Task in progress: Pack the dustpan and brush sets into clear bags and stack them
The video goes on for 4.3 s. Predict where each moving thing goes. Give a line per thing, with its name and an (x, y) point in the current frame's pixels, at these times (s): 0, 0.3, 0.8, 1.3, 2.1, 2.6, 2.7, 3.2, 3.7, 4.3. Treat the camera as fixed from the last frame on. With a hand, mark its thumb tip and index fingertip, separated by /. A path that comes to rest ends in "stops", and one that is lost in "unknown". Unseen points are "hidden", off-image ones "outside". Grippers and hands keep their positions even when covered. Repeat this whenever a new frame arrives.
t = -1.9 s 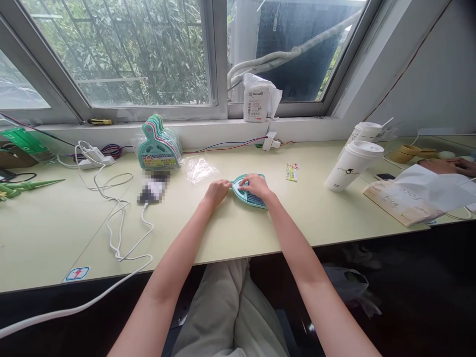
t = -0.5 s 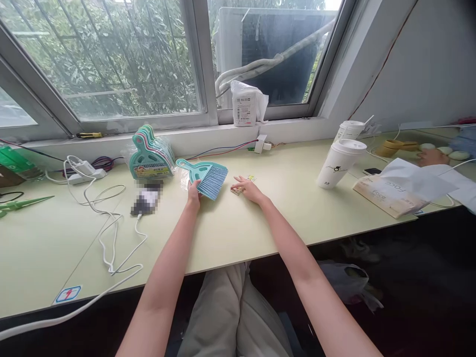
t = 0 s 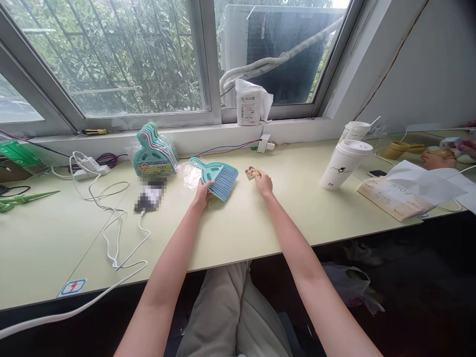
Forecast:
teal dustpan: (219, 178) (224, 177) (220, 178) (223, 177) (235, 178) (239, 180) (238, 180) (230, 183) (227, 173) (234, 165)
teal brush with blue bristles: (219, 179) (221, 180) (219, 179) (222, 178) (234, 178) (238, 180) (238, 180) (229, 183) (227, 174) (233, 167)
colorful label card: (253, 174) (227, 182) (227, 183) (229, 181) (241, 177) (244, 179) (244, 179) (235, 183) (232, 178) (238, 172)
clear plastic bag: (191, 177) (191, 177) (191, 177) (191, 177) (196, 183) (195, 185) (195, 185) (195, 176) (206, 164) (219, 162)
left hand: (215, 181)/(210, 175) (218, 178)/(217, 175) (221, 185)/(215, 176) (219, 179)/(218, 177) (216, 186)/(209, 185) (203, 190)/(205, 186) (203, 189)/(205, 186) (205, 178)/(207, 179) (210, 173)/(196, 165) (220, 174)/(227, 172)
right hand: (254, 173)/(254, 169) (226, 184)/(225, 172) (226, 185)/(225, 174) (234, 181)/(233, 178) (244, 178)/(244, 175) (249, 180)/(248, 177) (248, 180)/(247, 177) (239, 183)/(239, 180) (236, 178)/(236, 176) (240, 173)/(242, 172)

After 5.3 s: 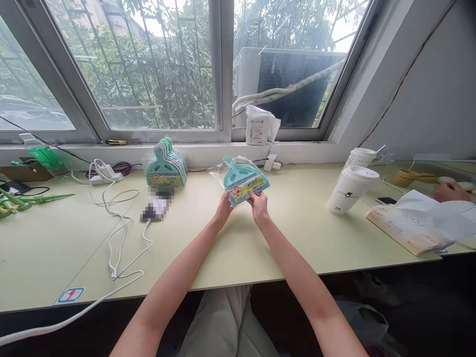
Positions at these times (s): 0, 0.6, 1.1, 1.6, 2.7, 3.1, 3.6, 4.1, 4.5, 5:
teal dustpan: (243, 178) (235, 185) (239, 186) (246, 188) (241, 179) (240, 181) (239, 184) (231, 187) (232, 191) (234, 193)
teal brush with blue bristles: (243, 179) (235, 186) (239, 187) (246, 189) (241, 180) (240, 181) (239, 184) (231, 187) (232, 191) (234, 193)
colorful label card: (247, 187) (239, 194) (243, 193) (249, 195) (244, 186) (242, 188) (241, 191) (234, 194) (235, 198) (237, 201)
clear plastic bag: (237, 176) (233, 182) (238, 185) (246, 186) (239, 180) (239, 181) (238, 184) (230, 188) (232, 191) (233, 193)
left hand: (231, 190)/(236, 188) (229, 192)/(228, 188) (240, 199)/(233, 191) (242, 202)/(236, 191) (232, 193)/(241, 190) (234, 193)/(237, 188) (235, 197)/(235, 191) (225, 197)/(225, 191) (226, 200)/(227, 195) (231, 200)/(231, 196)
right hand: (248, 188)/(251, 188) (241, 192)/(244, 190) (249, 188)/(250, 188) (263, 183)/(262, 188) (245, 190)/(248, 186) (244, 191)/(248, 186) (243, 195)/(247, 189) (257, 196)/(257, 188) (250, 194)/(250, 193) (250, 195)/(254, 191)

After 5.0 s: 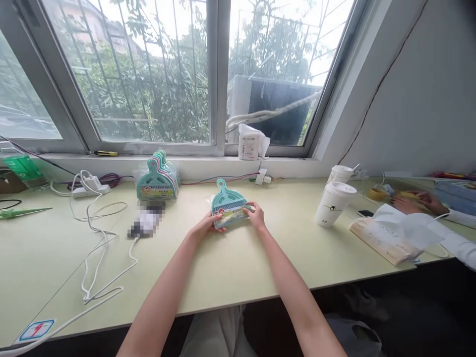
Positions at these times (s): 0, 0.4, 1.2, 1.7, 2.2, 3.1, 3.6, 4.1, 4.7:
teal dustpan: (229, 206) (235, 199) (232, 195) (213, 201) (160, 188) (153, 187) stops
teal brush with blue bristles: (229, 206) (235, 199) (232, 196) (212, 202) (160, 189) (153, 189) stops
colorful label card: (231, 214) (235, 210) (232, 207) (208, 211) (157, 198) (150, 197) stops
clear plastic bag: (228, 206) (235, 199) (232, 195) (214, 201) (160, 188) (154, 187) stops
left hand: (226, 214)/(225, 210) (229, 218)/(225, 202) (218, 209)/(209, 197) (199, 207)/(198, 205) (151, 199)/(149, 199) (141, 201)/(145, 195) (141, 204)/(139, 193) (138, 203)/(129, 192) (205, 209)/(210, 204)
right hand: (244, 208)/(248, 204) (252, 204)/(264, 196) (248, 205)/(251, 198) (229, 209)/(235, 207) (182, 196)/(184, 194) (175, 196)/(173, 193) (173, 197)/(174, 189) (179, 196)/(184, 190) (223, 208)/(224, 205)

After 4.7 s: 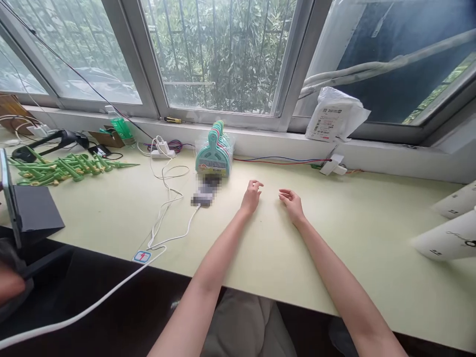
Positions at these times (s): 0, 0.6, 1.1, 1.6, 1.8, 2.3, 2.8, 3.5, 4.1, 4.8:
teal dustpan: (213, 160) (213, 160) (213, 160) (213, 158) (213, 158) (213, 158) (219, 158) (282, 191) (276, 186) (289, 194)
teal brush with blue bristles: (213, 161) (213, 161) (213, 161) (213, 159) (213, 159) (213, 158) (219, 159) (281, 193) (276, 188) (290, 195)
colorful label card: (212, 169) (212, 169) (212, 169) (212, 168) (212, 168) (212, 168) (216, 167) (287, 200) (282, 197) (303, 203)
clear plastic bag: (213, 159) (213, 159) (213, 159) (213, 158) (213, 158) (213, 158) (219, 158) (283, 193) (275, 187) (274, 181)
left hand: (259, 190)/(265, 186) (257, 198)/(267, 196) (225, 168)/(226, 158) unknown
right hand: (279, 195)/(279, 191) (284, 201)/(282, 196) (281, 199)/(280, 196) (281, 199)/(279, 197) (281, 199)/(279, 197) (281, 199)/(278, 197) (282, 199)/(278, 197) (315, 197)/(314, 198) (288, 203)/(286, 203) (300, 202)/(302, 201)

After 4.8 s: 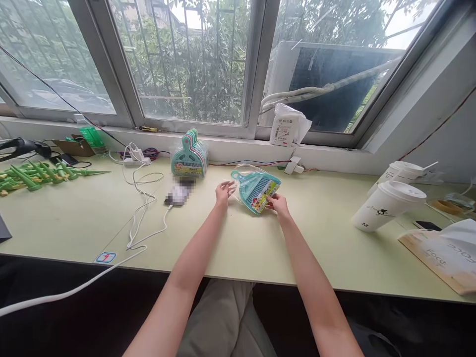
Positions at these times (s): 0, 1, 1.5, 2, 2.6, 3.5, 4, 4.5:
teal dustpan: (257, 190) (254, 190) (264, 197) (260, 196) (246, 200) (275, 208) (272, 205) (277, 211)
teal brush with blue bristles: (257, 191) (253, 192) (264, 200) (290, 195) (286, 212) (274, 208) (271, 206) (277, 211)
colorful label card: (266, 195) (304, 192) (319, 208) stops
clear plastic bag: (242, 179) (223, 178) stops
left hand: (233, 184)/(232, 183) (243, 186)/(244, 188) (254, 190)/(256, 195) (245, 188)/(248, 193) (231, 189)/(228, 195) (250, 202)/(257, 193) (248, 203)/(256, 206) (264, 204)/(253, 189)
right hand: (265, 196)/(267, 196) (306, 190)/(295, 199) (289, 184)/(279, 192) (296, 182)/(285, 186) (282, 202)/(287, 203) (265, 202)/(266, 202) (262, 203)/(261, 202) (282, 191)/(278, 191)

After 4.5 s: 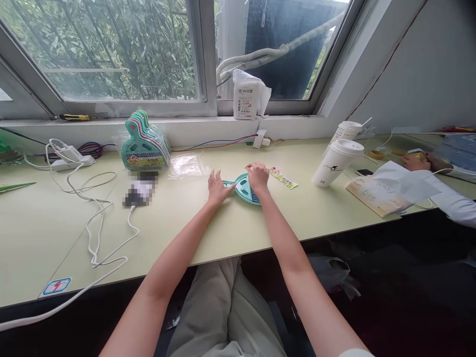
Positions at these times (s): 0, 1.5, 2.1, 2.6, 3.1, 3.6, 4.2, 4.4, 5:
teal dustpan: (248, 189) (220, 176) (215, 175) (219, 173) (235, 171) (235, 173) (235, 177) (229, 176) (225, 175)
teal brush with blue bristles: (248, 189) (219, 176) (214, 175) (218, 174) (235, 171) (234, 173) (234, 177) (228, 176) (224, 175)
colorful label card: (283, 178) (224, 172) (222, 177) (225, 176) (241, 172) (241, 173) (241, 175) (236, 176) (231, 177)
clear plastic bag: (187, 167) (187, 167) (187, 167) (187, 167) (187, 167) (196, 174) (186, 171) (184, 169) (207, 161)
left hand: (235, 185)/(222, 172) (211, 170)/(215, 169) (214, 179)/(208, 171) (218, 180)/(206, 166) (203, 173)/(199, 163) (208, 182)/(205, 180) (195, 174)/(196, 176) (198, 173)/(199, 175) (219, 174)/(219, 175)
right hand: (250, 169)/(247, 169) (220, 178)/(218, 170) (217, 182)/(216, 177) (229, 175)/(233, 170) (240, 173)/(245, 169) (242, 175)/(245, 168) (243, 178)/(245, 170) (238, 177)/(240, 169) (230, 178)/(232, 175)

